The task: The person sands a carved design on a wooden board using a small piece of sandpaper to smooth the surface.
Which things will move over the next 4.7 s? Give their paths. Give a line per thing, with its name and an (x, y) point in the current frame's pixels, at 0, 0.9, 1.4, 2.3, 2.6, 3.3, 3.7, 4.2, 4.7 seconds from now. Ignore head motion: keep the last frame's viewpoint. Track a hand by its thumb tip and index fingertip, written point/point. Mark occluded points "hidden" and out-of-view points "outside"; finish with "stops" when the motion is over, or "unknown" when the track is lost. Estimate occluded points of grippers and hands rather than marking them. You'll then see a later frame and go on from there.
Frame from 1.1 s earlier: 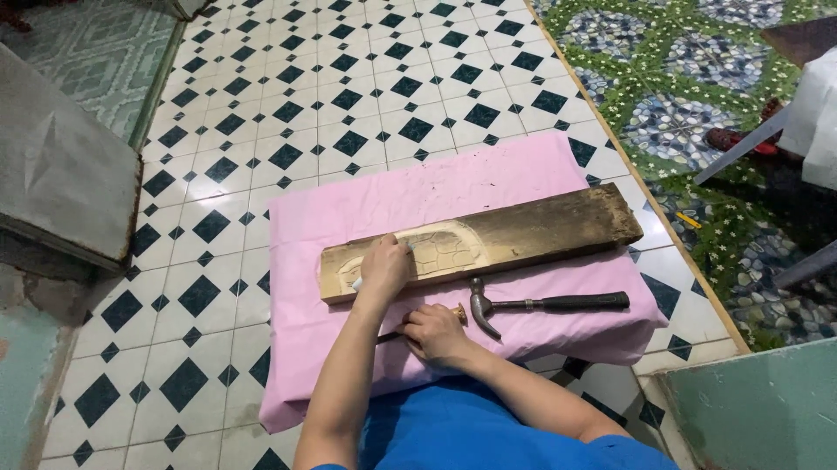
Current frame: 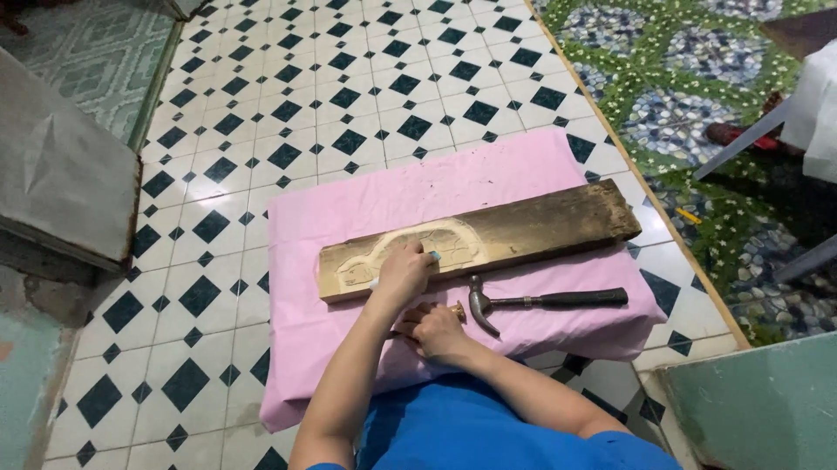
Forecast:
small piece of sandpaper: (426, 257) (415, 260) (407, 262) (425, 267) (389, 270) (369, 267) (393, 252) (392, 247) (358, 314)
left hand: (431, 266)/(433, 263) (420, 267)/(420, 268) (409, 269)/(408, 268) (431, 277)/(425, 276) (391, 281)/(392, 278) (372, 277)/(375, 274) (394, 259)/(397, 259) (393, 253)/(394, 254) (368, 318)/(364, 311)
right hand: (408, 348)/(412, 336) (408, 343)/(415, 335) (407, 343)/(414, 335) (408, 345)/(414, 339) (404, 339)/(402, 329) (402, 333)/(400, 328) (405, 338)/(404, 332) (404, 338)/(401, 330) (425, 337)/(420, 327)

